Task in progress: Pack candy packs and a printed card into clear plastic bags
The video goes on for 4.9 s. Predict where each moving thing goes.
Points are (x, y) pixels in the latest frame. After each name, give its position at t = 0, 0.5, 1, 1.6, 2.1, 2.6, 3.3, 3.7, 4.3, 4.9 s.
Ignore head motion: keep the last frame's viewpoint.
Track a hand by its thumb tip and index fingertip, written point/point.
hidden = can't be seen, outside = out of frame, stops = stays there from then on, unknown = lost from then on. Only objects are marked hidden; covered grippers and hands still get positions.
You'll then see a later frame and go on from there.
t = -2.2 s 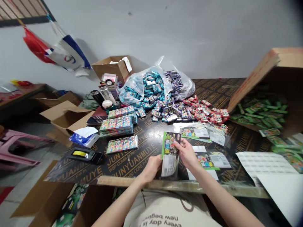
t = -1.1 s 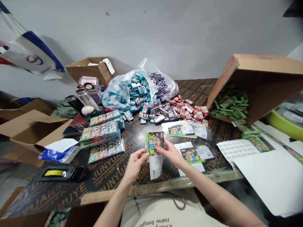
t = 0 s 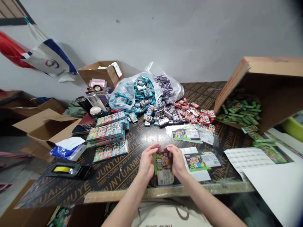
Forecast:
clear plastic bag with printed card: (163, 168) (167, 171) (168, 172) (146, 168) (146, 168) (134, 162) (135, 160) (137, 165) (134, 167) (140, 159)
teal candy pack: hidden hidden hidden (147, 123) (159, 144) (159, 142) hidden hidden hidden hidden
purple candy pack: hidden hidden hidden hidden (143, 122) (143, 122) (143, 122) (141, 124) (156, 150) (162, 157)
left hand: (159, 150)/(160, 146) (162, 158)/(161, 155) (165, 163)/(166, 163) (125, 161)/(122, 160) (158, 184)/(161, 160) (145, 167)/(143, 146) (144, 166)/(141, 144) (149, 172)/(146, 152) (154, 154)/(154, 151) (149, 166)/(151, 144)
right hand: (168, 147)/(167, 150) (172, 156)/(169, 152) (176, 162)/(173, 158) (143, 127)/(148, 119) (156, 135)/(159, 136) (160, 151)/(159, 134) (148, 147)/(147, 135) (140, 128)/(141, 117) (159, 161)/(156, 139) (166, 170)/(160, 146)

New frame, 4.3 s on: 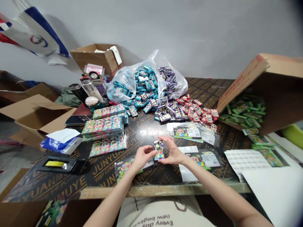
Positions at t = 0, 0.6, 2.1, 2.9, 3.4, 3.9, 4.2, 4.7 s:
clear plastic bag with printed card: (134, 166) (141, 158) (147, 165) (156, 159) (156, 159) (152, 161) (149, 162) (149, 162)
purple candy pack: (159, 150) (165, 158) hidden hidden hidden hidden hidden hidden
red candy pack: hidden hidden (166, 148) (172, 156) hidden hidden hidden hidden
green candy pack: hidden hidden hidden hidden hidden (245, 134) (206, 142) (182, 158)
left hand: (156, 154)/(155, 150) (150, 165)/(153, 142) (169, 148)/(167, 148) (158, 167)/(158, 144) (158, 162)/(160, 146) unknown
right hand: (161, 161)/(158, 138) (167, 171)/(163, 145) (170, 160)/(176, 133) (174, 168)/(173, 142) (217, 128)/(227, 123) (241, 134)/(249, 130) (212, 144)/(207, 130) (189, 169)/(190, 142)

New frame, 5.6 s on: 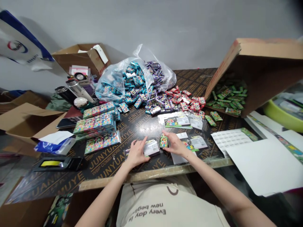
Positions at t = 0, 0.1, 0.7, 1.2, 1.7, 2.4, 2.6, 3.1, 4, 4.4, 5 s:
clear plastic bag with printed card: (143, 150) (142, 150) (157, 151) (157, 153) (158, 154) (159, 153) (159, 152) (158, 153) (153, 150) (139, 149) (154, 145)
left hand: (148, 158)/(147, 137) (148, 159)/(147, 136) (149, 136)/(152, 136) (152, 137)/(152, 137) (154, 138)/(153, 139) (158, 141)/(160, 141) (157, 139)/(159, 141) (155, 140)/(155, 143) (146, 141)/(148, 136) (147, 163)/(153, 148) (150, 138)/(152, 131)
right hand: (165, 149)/(163, 131) (165, 152)/(163, 132) (159, 129)/(164, 123) (161, 135)/(161, 133) (162, 135)/(161, 136) (173, 134)/(173, 133) (172, 136)/(172, 136) (171, 129)/(171, 130) (167, 126)/(166, 123) (176, 135)/(176, 135) (177, 135)/(176, 135)

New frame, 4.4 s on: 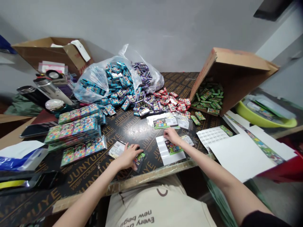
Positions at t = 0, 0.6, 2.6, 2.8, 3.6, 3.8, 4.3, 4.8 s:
clear plastic bag with printed card: (127, 154) (142, 149) (82, 151) stops
clear plastic bag with printed card: (164, 121) (164, 121) (163, 124) (159, 127) (131, 157) (132, 159) (136, 162) (138, 157)
left hand: (136, 168)/(143, 152) (139, 142)/(140, 135) (99, 155)/(99, 146) (113, 150)/(110, 140) (133, 153)/(140, 145) (134, 157)/(141, 147) (139, 156)/(144, 148) (135, 149)/(138, 155)
right hand: (165, 136)/(165, 137) (166, 136)/(165, 136) (163, 128)/(161, 122) unknown

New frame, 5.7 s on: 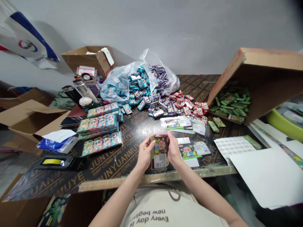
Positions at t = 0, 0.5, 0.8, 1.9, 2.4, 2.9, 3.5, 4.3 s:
clear plastic bag with printed card: (160, 153) (162, 158) (161, 159) (136, 155) (136, 153) (136, 152) (136, 156) (135, 162)
left hand: (155, 141)/(156, 135) (157, 148)/(159, 145) (158, 146)/(158, 146) (122, 153)/(120, 151) unknown
right hand: (168, 134)/(161, 136) (166, 143)/(164, 141) (164, 143)/(163, 143) (135, 111)/(137, 101) (134, 94)/(139, 91) (136, 114)/(137, 107) (147, 137)/(136, 127) (155, 138)/(154, 126)

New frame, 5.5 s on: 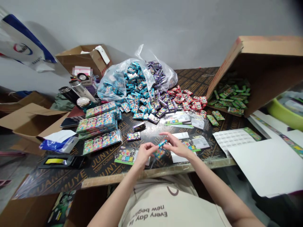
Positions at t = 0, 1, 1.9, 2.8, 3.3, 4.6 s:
clear plastic bag with printed card: (133, 157) (140, 151) (137, 156) (137, 157) (141, 150) (142, 154)
purple candy pack: (134, 136) (134, 136) (132, 136) (160, 146) (156, 144) hidden
left hand: (160, 148)/(158, 150) (147, 160)/(146, 138) (146, 163)/(146, 148) (147, 165)/(148, 144) (148, 156)/(144, 135) (151, 145)/(148, 134)
right hand: (163, 147)/(159, 135) (162, 157)/(159, 139) (138, 139)/(135, 132) (163, 154)/(158, 138) (158, 156)/(163, 131) (178, 116)/(177, 105)

